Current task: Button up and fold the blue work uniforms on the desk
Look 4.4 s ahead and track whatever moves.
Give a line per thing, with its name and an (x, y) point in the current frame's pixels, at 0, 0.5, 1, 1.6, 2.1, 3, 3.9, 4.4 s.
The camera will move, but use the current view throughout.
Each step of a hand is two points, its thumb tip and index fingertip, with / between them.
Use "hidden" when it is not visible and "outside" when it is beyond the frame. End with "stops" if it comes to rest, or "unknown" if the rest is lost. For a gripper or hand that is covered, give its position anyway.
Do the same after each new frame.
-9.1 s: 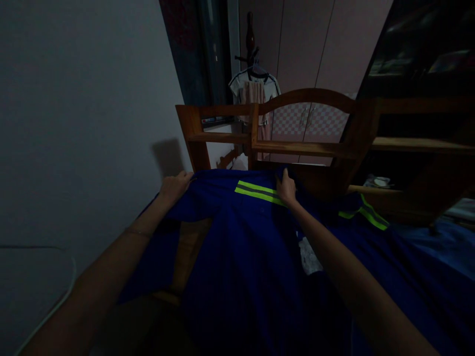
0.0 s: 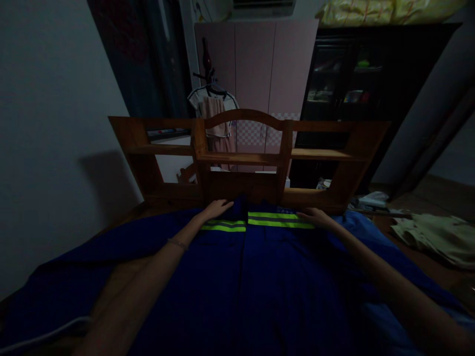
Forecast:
dark blue work jacket with reflective stripes: (246, 279) (243, 284) (242, 269) (240, 252) (244, 265) (244, 265) (244, 277) (243, 277)
left hand: (232, 204)/(230, 207) (218, 234)/(221, 230) (211, 190)/(215, 189) (205, 167)/(206, 167) (218, 199)/(220, 192) (231, 214)/(225, 199) (219, 216)/(224, 216) (220, 216)/(228, 208)
right hand: (300, 216)/(305, 218) (285, 235)/(289, 238) (301, 186)/(299, 187) (288, 179)/(287, 171) (279, 202)/(283, 198) (250, 222)/(253, 206) (271, 307)/(262, 279) (272, 306)/(263, 279)

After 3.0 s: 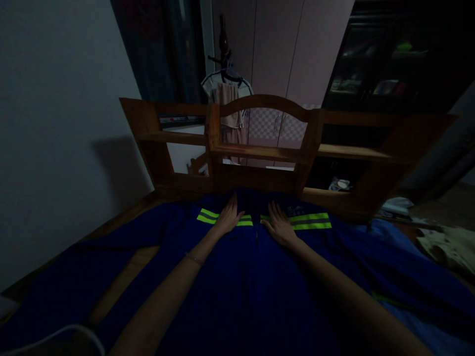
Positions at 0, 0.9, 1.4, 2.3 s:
dark blue work jacket with reflective stripes: (256, 272) (256, 285) stops
left hand: (244, 213)/(238, 196) (232, 215)/(236, 216) (233, 215)/(241, 207) (251, 218)/(259, 213)
right hand: (265, 225)/(268, 208) (294, 337)/(282, 298) (295, 335)/(283, 298) (297, 324)/(283, 296)

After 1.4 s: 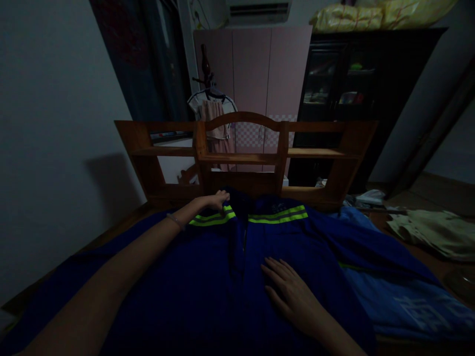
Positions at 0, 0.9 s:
left hand: (221, 213)/(228, 205) (238, 215)/(245, 210)

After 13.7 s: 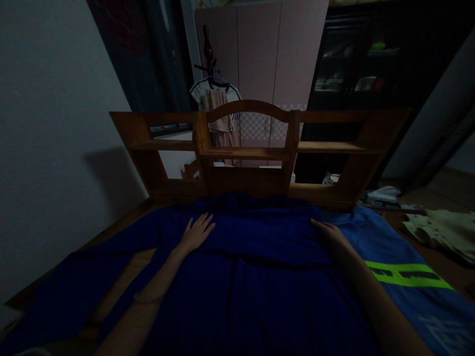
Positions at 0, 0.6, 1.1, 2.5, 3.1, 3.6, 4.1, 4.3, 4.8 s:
dark blue work jacket with reflective stripes: (239, 272) (239, 272) (239, 272) hidden (241, 277) (237, 282) (241, 275) (243, 274) (236, 286)
right hand: (313, 221)/(311, 224) (313, 219)/(313, 220) (306, 229)/(312, 233) (309, 228)/(313, 236) (315, 226)/(323, 221) (252, 229)/(244, 222) (295, 192)/(292, 193) (301, 221)/(303, 220) (304, 236)/(306, 230)

